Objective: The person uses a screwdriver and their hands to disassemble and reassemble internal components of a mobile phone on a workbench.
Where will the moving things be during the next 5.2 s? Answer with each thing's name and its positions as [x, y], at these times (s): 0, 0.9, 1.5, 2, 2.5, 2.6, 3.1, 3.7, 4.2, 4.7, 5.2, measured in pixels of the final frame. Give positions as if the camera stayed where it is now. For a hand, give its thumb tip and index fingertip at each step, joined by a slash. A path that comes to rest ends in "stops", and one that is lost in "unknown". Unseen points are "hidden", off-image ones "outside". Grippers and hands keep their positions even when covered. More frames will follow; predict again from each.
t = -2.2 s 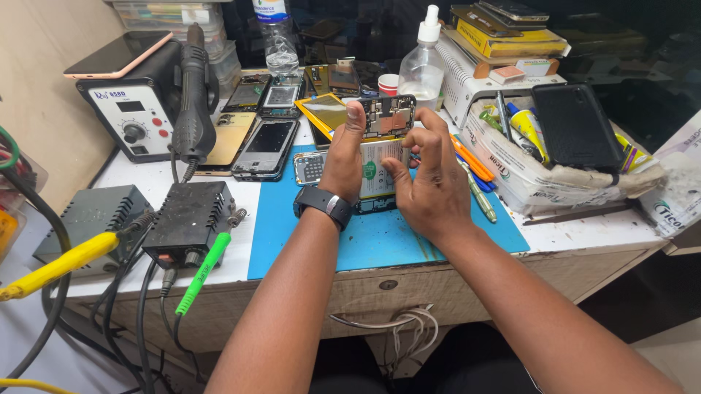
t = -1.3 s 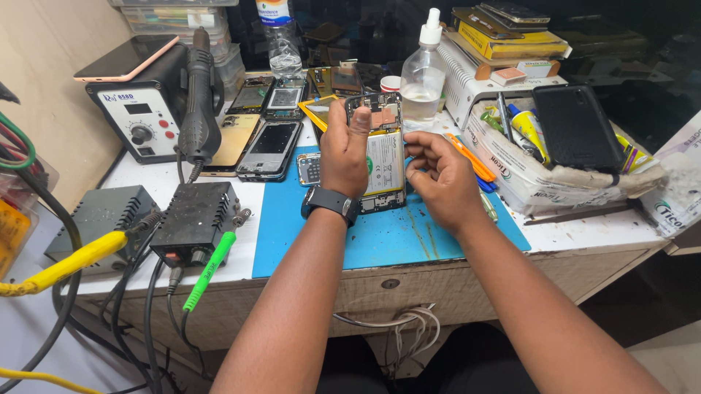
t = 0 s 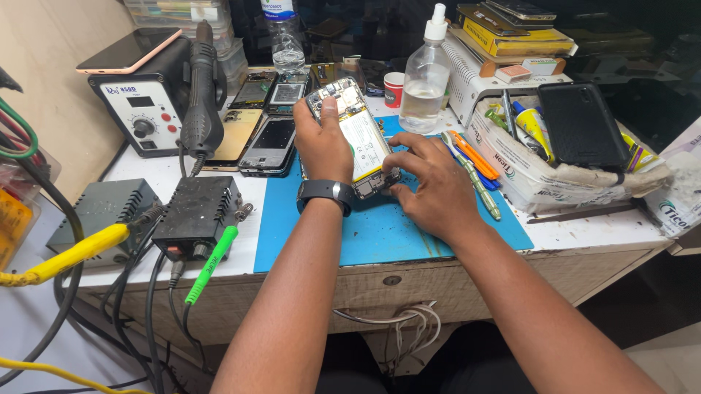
opened smartphone with exposed battery: [353, 140] [365, 120] [380, 125] [368, 119] [368, 120] [366, 118] [371, 120] [377, 122] [354, 191] [358, 211] [359, 212]
red precision screwdriver: hidden hidden hidden [436, 169] [443, 173] [443, 171] [468, 182] [448, 138] [435, 180] [418, 173] [392, 237]
left hand: [327, 97]/[324, 98] [362, 104]/[345, 78] [378, 110]/[360, 77] [362, 105]/[341, 78] [360, 104]/[339, 74] [357, 105]/[338, 79] [362, 106]/[351, 81] [366, 107]/[356, 79] [292, 163]/[230, 135] [386, 234]/[379, 196] [435, 98]/[430, 95]
right hand: [389, 192]/[388, 171] [388, 183]/[395, 160] [388, 195]/[402, 170] [455, 166]/[450, 158] [459, 194]/[458, 172] [468, 189]/[462, 171] [464, 152]/[465, 145] [442, 134]/[440, 121] [401, 167]/[394, 168] [400, 181]/[398, 176] [382, 252]/[356, 234]

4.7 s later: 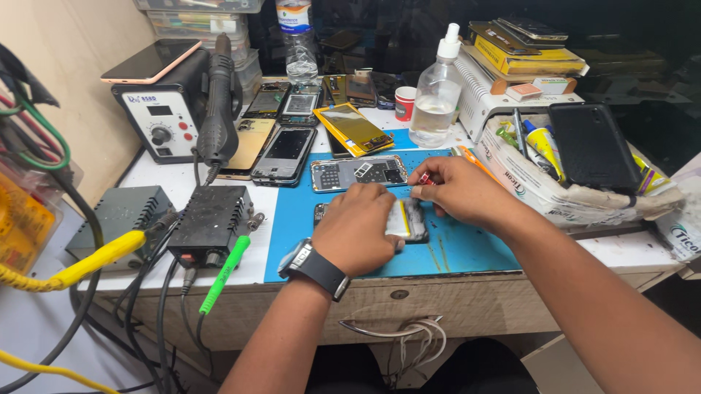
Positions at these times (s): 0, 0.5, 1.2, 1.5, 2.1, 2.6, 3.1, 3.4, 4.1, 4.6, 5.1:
red precision screwdriver: [429, 186] [404, 249] [480, 168] [446, 167] [428, 173] [426, 175] [424, 175] [427, 174] [420, 177] [425, 177] [430, 176]
left hand: [397, 245]/[391, 207] [456, 120]/[451, 116] [424, 197]/[422, 172] [417, 248]/[412, 206] stops
right hand: [411, 193]/[410, 189] [396, 264]/[369, 245] [476, 162]/[468, 124] [443, 151]/[446, 143] [421, 157]/[422, 155] [420, 158]/[417, 155] [419, 159]/[420, 157] [421, 159]/[418, 154] [411, 173]/[411, 157] [407, 173]/[428, 156] [417, 175]/[436, 156]

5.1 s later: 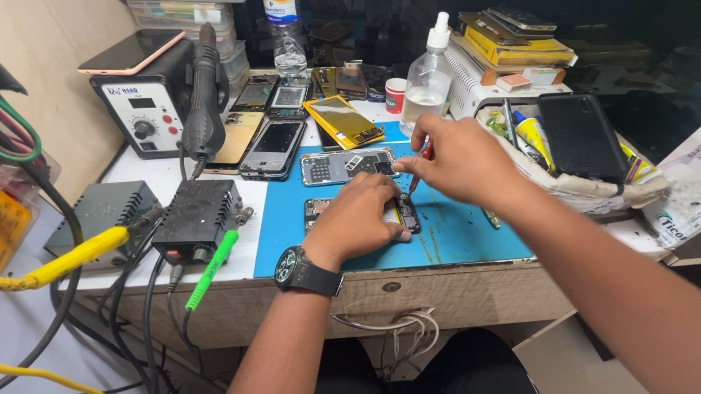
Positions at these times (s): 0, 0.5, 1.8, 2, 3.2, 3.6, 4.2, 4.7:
red precision screwdriver: [419, 169] [418, 168] [402, 151] [408, 152] [401, 156] [406, 152] [433, 162] [424, 163]
left hand: [408, 242]/[398, 198] [409, 242]/[399, 197] [369, 200]/[373, 175] [368, 198]/[372, 170] [370, 199]/[372, 172] [370, 200]/[365, 167] [379, 205]/[380, 176] [401, 221]/[393, 193]
right hand: [407, 168]/[426, 148] [408, 167]/[415, 149] [402, 155]/[402, 148] [404, 153]/[413, 146] [396, 157]/[402, 153] [398, 154]/[407, 149] [430, 163]/[435, 146] [420, 162]/[425, 146]

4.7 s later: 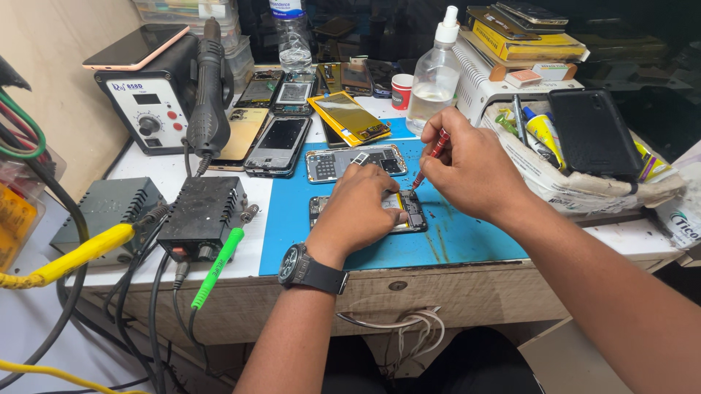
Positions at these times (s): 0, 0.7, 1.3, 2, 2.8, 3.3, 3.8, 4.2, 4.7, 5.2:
red precision screwdriver: [430, 160] [420, 167] [408, 171] [416, 170] [424, 167] [411, 143] [404, 145] [432, 158] [426, 166] [421, 168]
left hand: [406, 219]/[398, 190] [412, 225]/[399, 188] [412, 227]/[404, 192] [404, 215]/[407, 195] [399, 207]/[404, 196] [364, 186]/[372, 163] [365, 194]/[372, 165] [380, 199]/[387, 178] [401, 211]/[395, 190] [399, 211]/[394, 190]
right hand: [426, 158]/[431, 143] [413, 162]/[416, 144] [409, 169]/[393, 149] [428, 178]/[376, 129] [422, 177]/[423, 162] [395, 151]/[408, 138] [390, 149]/[399, 142] [419, 161]/[435, 145] [418, 171]/[427, 155] [413, 173]/[418, 154]

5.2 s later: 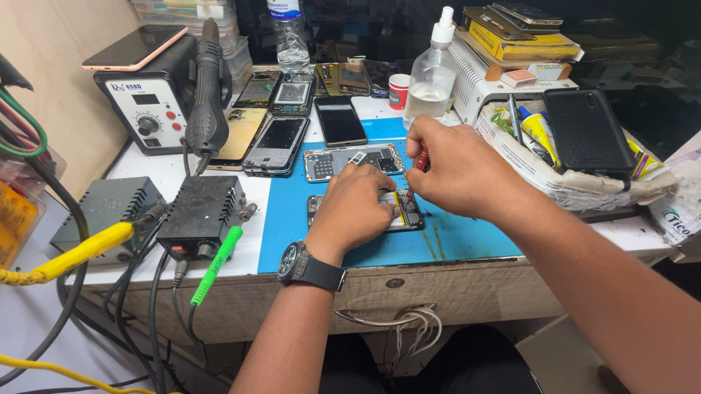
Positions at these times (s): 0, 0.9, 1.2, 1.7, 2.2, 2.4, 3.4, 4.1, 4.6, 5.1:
red precision screwdriver: [419, 167] [411, 170] [412, 169] [417, 168] [419, 167] [421, 166] [418, 171] [422, 170] [432, 164] [463, 190]
left hand: [399, 210]/[393, 189] [398, 213]/[401, 192] [401, 213]/[405, 199] [399, 214]/[404, 200] [399, 212]/[402, 198] [399, 212]/[402, 196] [399, 212]/[402, 196] [395, 210]/[404, 196] [401, 213]/[406, 204] [398, 216]/[403, 205]
right hand: [412, 173]/[417, 153] [421, 175]/[375, 147] [402, 173]/[387, 147] [412, 180]/[418, 155] [409, 176]/[419, 157] [418, 179]/[419, 162] [418, 183]/[416, 169] [410, 174]/[421, 156] [421, 170]/[428, 156] [452, 182]/[464, 172]

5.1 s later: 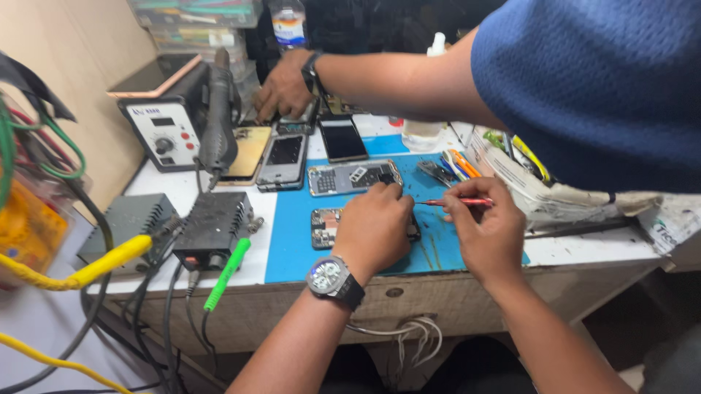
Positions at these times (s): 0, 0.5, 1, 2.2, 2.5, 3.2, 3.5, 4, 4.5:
red precision screwdriver: [458, 202] [460, 204] [458, 205] [456, 208] [461, 209] [467, 210] [466, 212] [466, 213] [421, 206]
left hand: [398, 227]/[403, 216] [397, 187]/[386, 184] [353, 142]/[340, 153] [406, 225]/[399, 218] [395, 224]/[400, 218] [416, 251]/[419, 206] [416, 251]/[419, 206] [416, 250]/[417, 205] [415, 247]/[408, 218]
right hand: [447, 195]/[459, 186] [451, 197]/[460, 189] [449, 199]/[458, 191] [449, 202]/[460, 189] [456, 198]/[471, 180] [471, 195]/[485, 174] [468, 197]/[481, 178] [463, 201]/[477, 180] [401, 189]/[429, 185]

